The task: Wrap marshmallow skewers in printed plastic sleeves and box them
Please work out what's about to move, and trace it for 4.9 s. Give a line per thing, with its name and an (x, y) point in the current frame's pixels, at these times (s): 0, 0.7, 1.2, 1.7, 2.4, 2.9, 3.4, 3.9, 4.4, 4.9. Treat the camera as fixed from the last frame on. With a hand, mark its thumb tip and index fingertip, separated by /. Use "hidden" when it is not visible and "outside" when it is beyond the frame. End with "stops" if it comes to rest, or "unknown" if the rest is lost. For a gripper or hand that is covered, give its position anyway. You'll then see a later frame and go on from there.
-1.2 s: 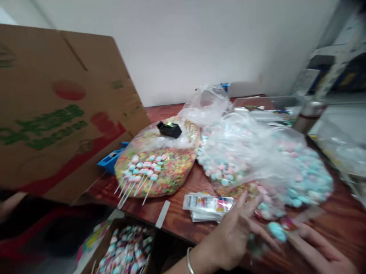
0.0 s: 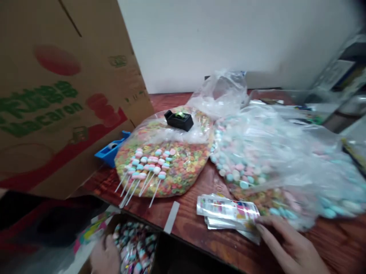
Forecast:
printed clear plastic sleeve: (228, 209) (228, 209) (240, 207) (233, 205) (248, 209) (300, 207) (288, 222) (286, 227) (261, 215) (258, 220)
left hand: (116, 236)/(121, 223) (240, 220)/(236, 189) (240, 217)/(236, 197) (232, 211)/(231, 193) (227, 206)/(228, 193) (234, 213)/(235, 197) (275, 210)/(266, 204) (281, 217)/(269, 222) (255, 209)/(246, 214) (250, 210)/(245, 213)
right hand: (259, 226)/(253, 218) (244, 207)/(243, 207) (265, 212)/(253, 207) (243, 204)/(241, 209) (268, 206)/(269, 219) (321, 216)/(314, 212) (304, 234)/(295, 227) (308, 232)/(294, 241) (295, 231)/(286, 213) (284, 233)/(275, 239)

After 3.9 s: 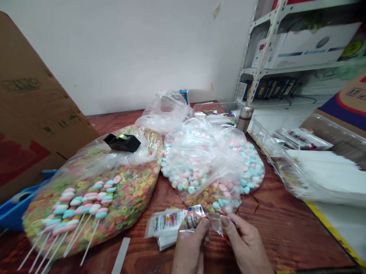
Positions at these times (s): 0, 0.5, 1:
printed clear plastic sleeve: (209, 224) (193, 221) (194, 227)
left hand: (206, 217)/(202, 224) (188, 218)/(186, 226) (186, 220)/(186, 224)
right hand: (222, 221)/(219, 233) (213, 225)/(210, 211) (206, 231)/(203, 240)

